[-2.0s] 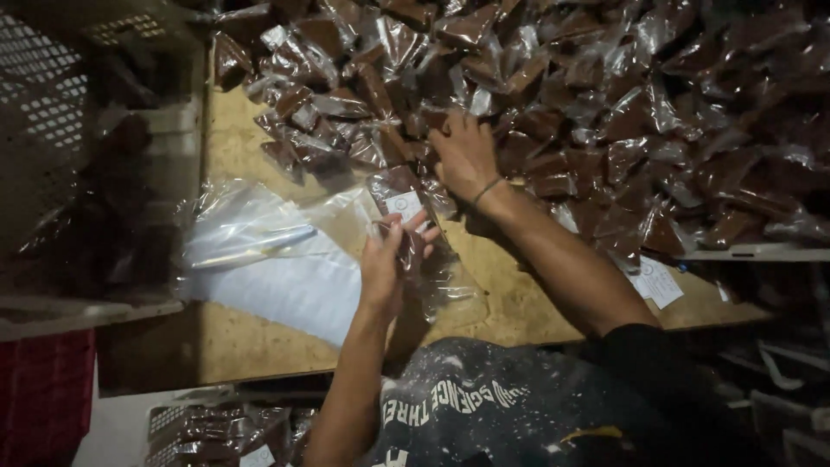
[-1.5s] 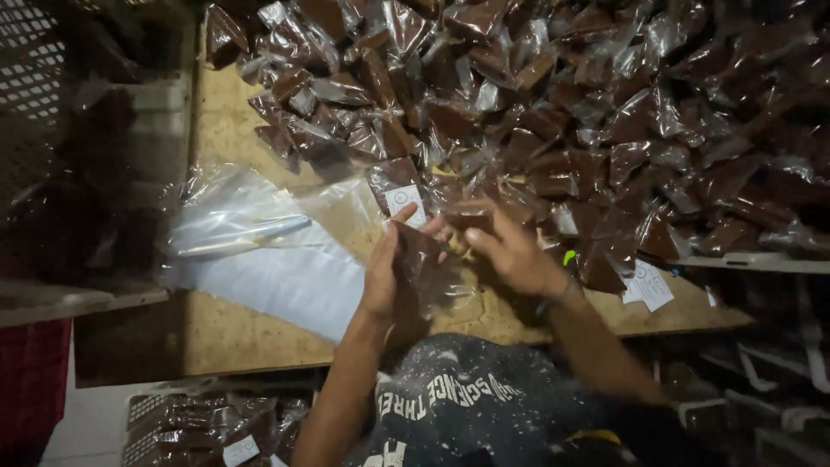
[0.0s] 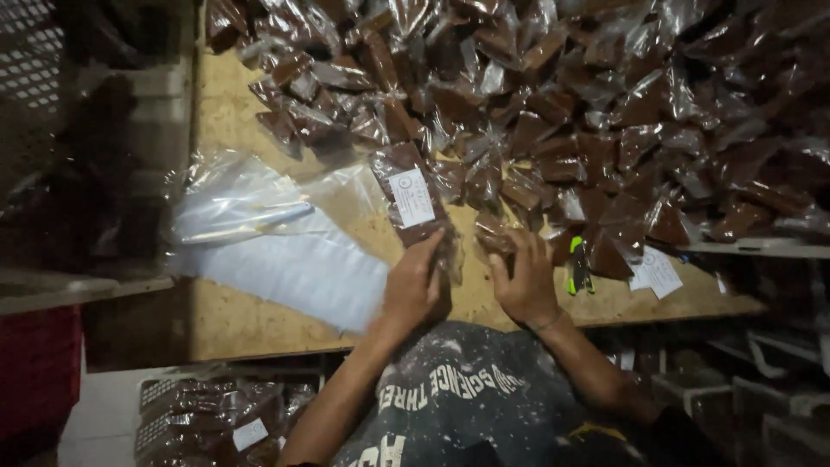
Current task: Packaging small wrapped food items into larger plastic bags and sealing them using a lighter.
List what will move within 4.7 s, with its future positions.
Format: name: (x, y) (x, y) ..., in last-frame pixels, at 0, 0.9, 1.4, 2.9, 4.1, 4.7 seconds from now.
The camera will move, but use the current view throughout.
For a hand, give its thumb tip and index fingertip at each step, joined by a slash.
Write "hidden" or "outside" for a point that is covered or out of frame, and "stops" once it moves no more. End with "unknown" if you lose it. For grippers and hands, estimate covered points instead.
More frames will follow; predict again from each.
clear bag of brown wedges with white label: (412, 205) (417, 204) (420, 207) (458, 250) (485, 257) (462, 266)
wrapped brown wedge: (495, 237) (480, 264) hidden hidden hidden hidden
left hand: (437, 267)/(442, 234) (473, 257)/(471, 235) (488, 292)/(490, 274) (443, 246)/(440, 221) (453, 269)/(450, 261) (454, 292)/(433, 279)
right hand: (493, 257)/(503, 230) (467, 284)/(463, 265) (463, 266)/(471, 243) (496, 285)/(464, 257) (529, 235)/(543, 246) (477, 233)/(508, 249)

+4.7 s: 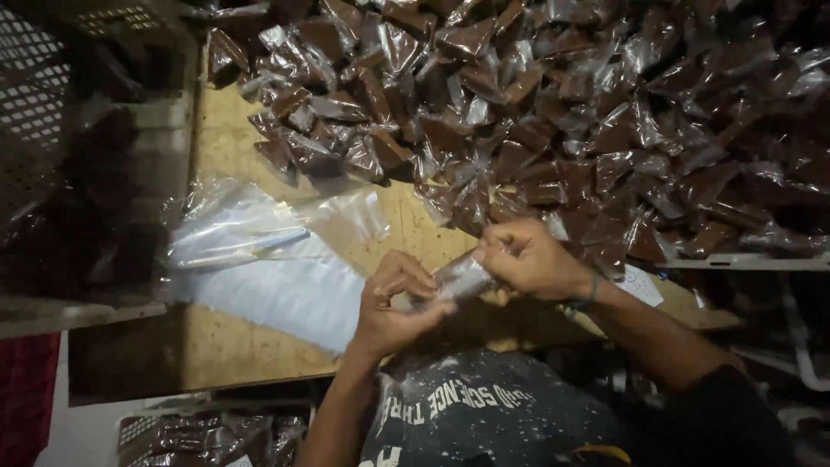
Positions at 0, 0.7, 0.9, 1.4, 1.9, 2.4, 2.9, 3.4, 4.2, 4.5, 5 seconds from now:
clear bag of brown wedges with white label: (460, 280) (460, 274) (466, 273) (462, 282) (464, 292) (452, 297) (450, 294) (477, 290) (421, 318) (342, 397) hidden
green and black stapler: hidden hidden hidden hidden hidden (565, 269) (557, 283) (534, 258) (539, 234) (532, 242) (523, 254)
left hand: (454, 306)/(433, 294) (453, 267)/(448, 265) (455, 256)/(451, 253) (462, 257)/(463, 253) (467, 265)/(452, 240) (446, 273)/(446, 277) (440, 270)/(442, 273) (480, 267)/(479, 268) (431, 319)/(419, 294) (362, 403)/(335, 404) (377, 227)/(356, 221)
right hand: (474, 249)/(503, 264) (452, 278)/(466, 228) (453, 251)/(459, 258) (475, 257)/(469, 239) (479, 274)/(481, 262) (557, 282)/(573, 283) (542, 288)/(567, 269) (582, 232)/(539, 235) (523, 195)/(521, 215) (482, 261)/(489, 276) (474, 258)/(466, 253)

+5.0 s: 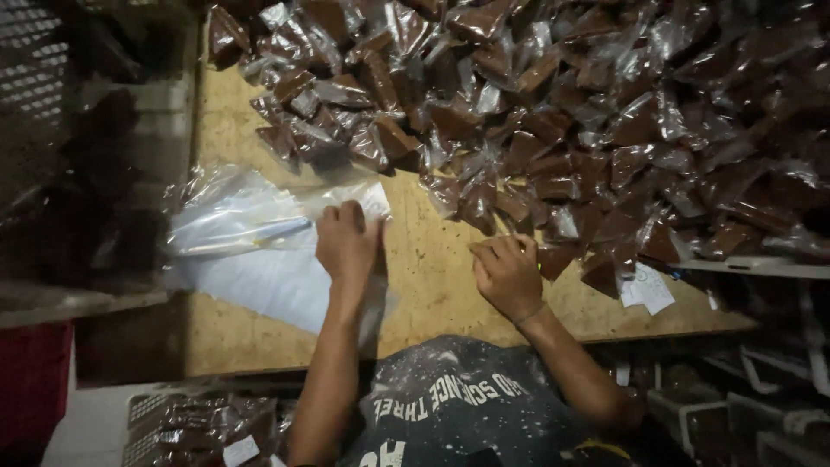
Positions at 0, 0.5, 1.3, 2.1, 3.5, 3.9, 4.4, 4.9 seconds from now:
clear plastic bag: (355, 208) (366, 222) (375, 226) (367, 223) (364, 229) (361, 221) (379, 219) (405, 214)
wrapped brown wedge: (479, 205) (479, 205) (480, 222) (439, 258) hidden hidden hidden hidden
wrapped brown wedge: (442, 195) (442, 195) (442, 195) (442, 195) (434, 255) (443, 219) (438, 221) (433, 224)
left hand: (380, 221)/(358, 213) (429, 283)/(426, 267) (422, 258)/(417, 263) (410, 272)/(407, 247) (425, 294)/(429, 265) (414, 279)/(419, 231) (433, 268)/(443, 219) (434, 271)/(446, 253)
right hand: (479, 255)/(471, 250) (430, 256)/(430, 245) (492, 217)/(505, 184) (431, 281)/(434, 248) (432, 270)/(431, 245) (447, 244)/(436, 211) (441, 268)/(439, 245) (456, 260)/(445, 223)

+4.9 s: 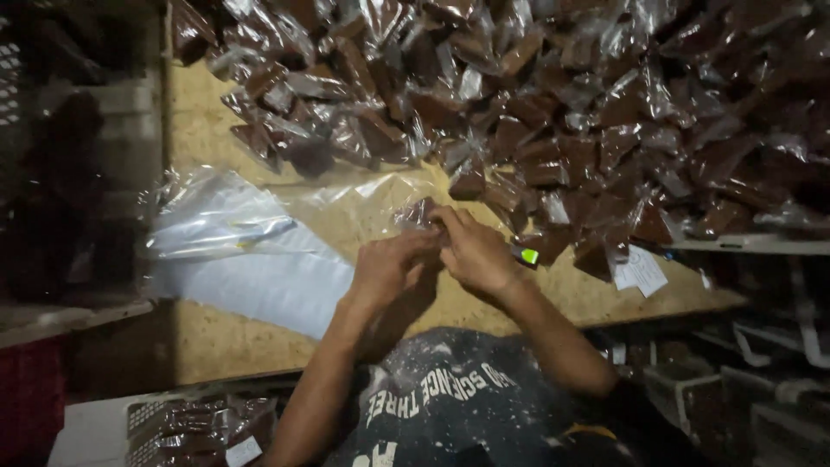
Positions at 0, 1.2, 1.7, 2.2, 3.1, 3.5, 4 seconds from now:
clear plastic bag: (389, 208) (390, 218) (397, 217) (400, 222) (392, 201) (395, 195) (395, 195)
wrapped brown wedge: (467, 179) (474, 248) (465, 281) (430, 253) hidden hidden hidden
wrapped brown wedge: (504, 201) (504, 201) (504, 201) (504, 201) (500, 197) (456, 208) (413, 210)
left hand: (423, 264)/(434, 244) (440, 267)/(438, 253) (415, 261)/(380, 230) (422, 280)/(398, 231) (440, 233)/(432, 200) (461, 230)/(416, 198) (416, 215)/(414, 197)
right hand: (445, 251)/(431, 214) (465, 261)/(470, 226) (473, 306)/(472, 261) (428, 267)/(428, 253) (466, 232)/(462, 208) (465, 224)/(473, 194) (504, 143)/(508, 99)

